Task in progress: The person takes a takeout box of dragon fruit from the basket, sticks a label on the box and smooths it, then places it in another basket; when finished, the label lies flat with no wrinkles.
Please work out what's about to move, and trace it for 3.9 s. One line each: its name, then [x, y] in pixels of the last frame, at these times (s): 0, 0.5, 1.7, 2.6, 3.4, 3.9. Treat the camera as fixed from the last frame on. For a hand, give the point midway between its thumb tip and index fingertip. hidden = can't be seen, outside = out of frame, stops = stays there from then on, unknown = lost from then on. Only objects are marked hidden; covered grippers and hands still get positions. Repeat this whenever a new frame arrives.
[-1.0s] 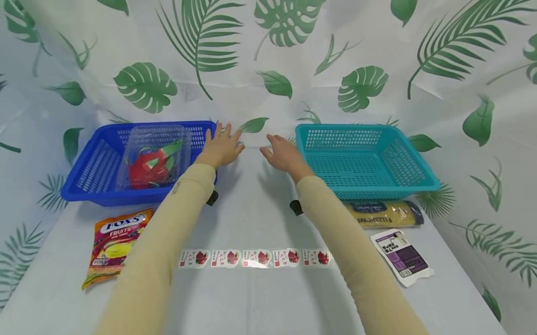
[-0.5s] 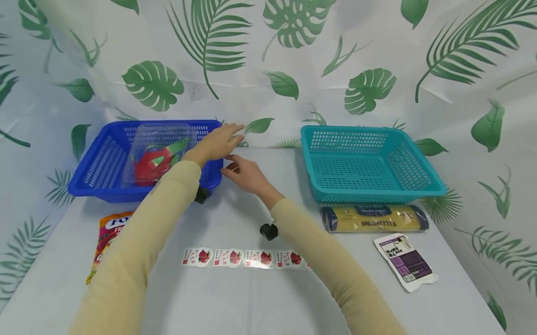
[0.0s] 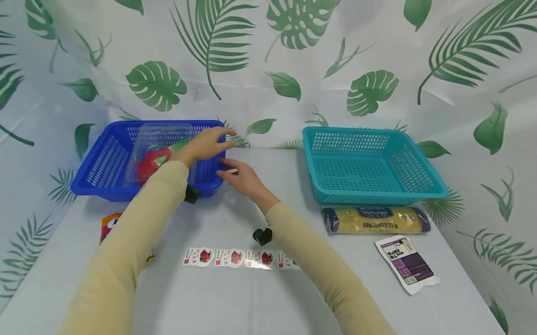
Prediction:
clear takeout box of dragon fruit: [161, 154] [169, 156] [181, 156] [184, 154] stops
left hand: [245, 140] [196, 136] [171, 151] [174, 153] stops

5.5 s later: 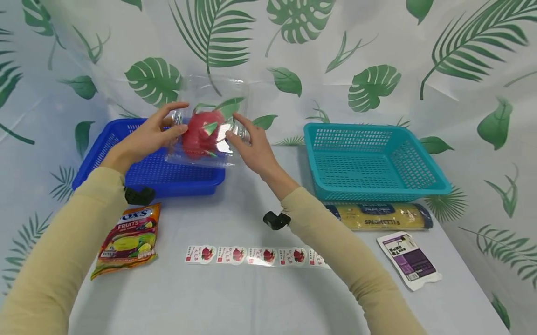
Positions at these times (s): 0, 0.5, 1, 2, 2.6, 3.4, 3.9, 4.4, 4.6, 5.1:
clear takeout box of dragon fruit: [208, 124] [238, 135] [257, 155] [266, 179] [266, 181] [268, 180] [268, 178] [268, 176] stops
left hand: [197, 117] [228, 130] [249, 151] [261, 172] [261, 172] [262, 185] [262, 181] [261, 180] stops
right hand: [241, 122] [271, 130] [292, 148] [299, 169] [298, 171] [303, 183] [303, 182] stops

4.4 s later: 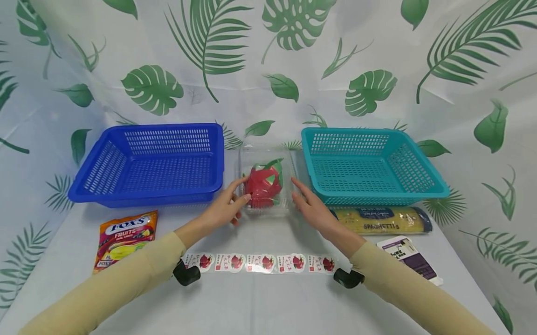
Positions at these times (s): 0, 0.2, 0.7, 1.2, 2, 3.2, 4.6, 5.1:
backing strip of dragon fruit labels: [261, 263] [261, 263] [261, 263] [261, 263] [261, 263] [234, 262] stops
left hand: [258, 185] [258, 185] [258, 181] [257, 181] [251, 215] [308, 264] stops
right hand: [301, 185] [301, 186] [301, 183] [300, 183] [325, 215] [340, 264] [339, 259] [336, 259]

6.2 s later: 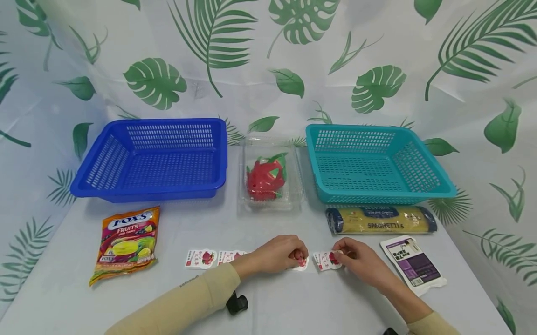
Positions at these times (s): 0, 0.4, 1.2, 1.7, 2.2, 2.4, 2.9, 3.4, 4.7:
dragon fruit sticker label: [327, 261] [323, 259] [320, 250] [319, 235] [311, 204] [309, 199] [303, 184] [290, 169] [269, 157]
backing strip of dragon fruit labels: [238, 258] [245, 257] [271, 268] [269, 262] stops
left hand: [313, 259] [322, 257] [323, 249] [324, 234] [317, 203] [316, 198] [310, 183] [297, 169] [277, 157]
right hand: [341, 253] [333, 247] [329, 238] [332, 225] [329, 202] [323, 197] [316, 181] [302, 167] [282, 156]

